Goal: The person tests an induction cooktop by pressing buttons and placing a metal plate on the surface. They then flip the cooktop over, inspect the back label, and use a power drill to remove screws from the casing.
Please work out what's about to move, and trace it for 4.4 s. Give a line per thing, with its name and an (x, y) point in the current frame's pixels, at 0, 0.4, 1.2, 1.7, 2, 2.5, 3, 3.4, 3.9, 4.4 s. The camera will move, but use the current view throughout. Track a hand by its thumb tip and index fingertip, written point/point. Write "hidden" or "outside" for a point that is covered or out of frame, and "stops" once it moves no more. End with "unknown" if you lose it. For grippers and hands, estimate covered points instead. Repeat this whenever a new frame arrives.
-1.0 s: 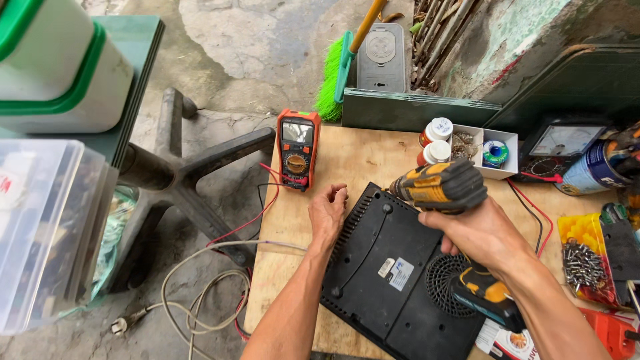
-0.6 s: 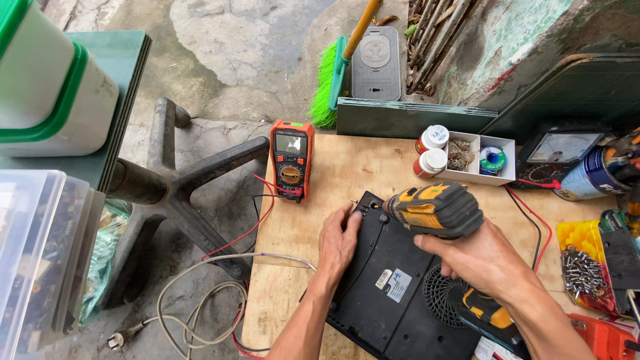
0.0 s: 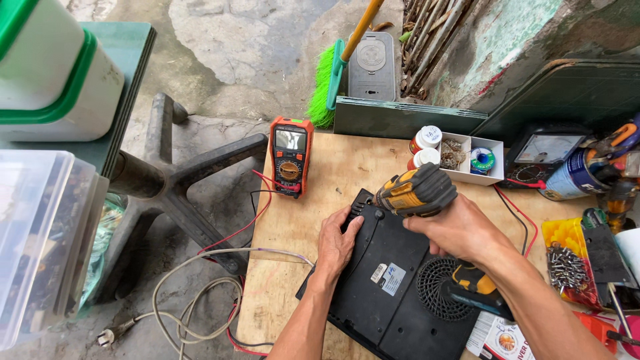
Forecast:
yellow and black cordless drill: (424, 196) (421, 196) (418, 192) (419, 192) (403, 189) (410, 189) (410, 191) (417, 190) (414, 197) (424, 192)
right hand: (407, 222)/(417, 231) (407, 223)/(417, 231) (401, 217)/(417, 224) (401, 218)/(419, 226) (399, 206)/(406, 194) (407, 215)/(413, 209) (408, 216)/(412, 212) (408, 218)/(413, 215) (409, 219)/(413, 208) (411, 219)/(417, 218)

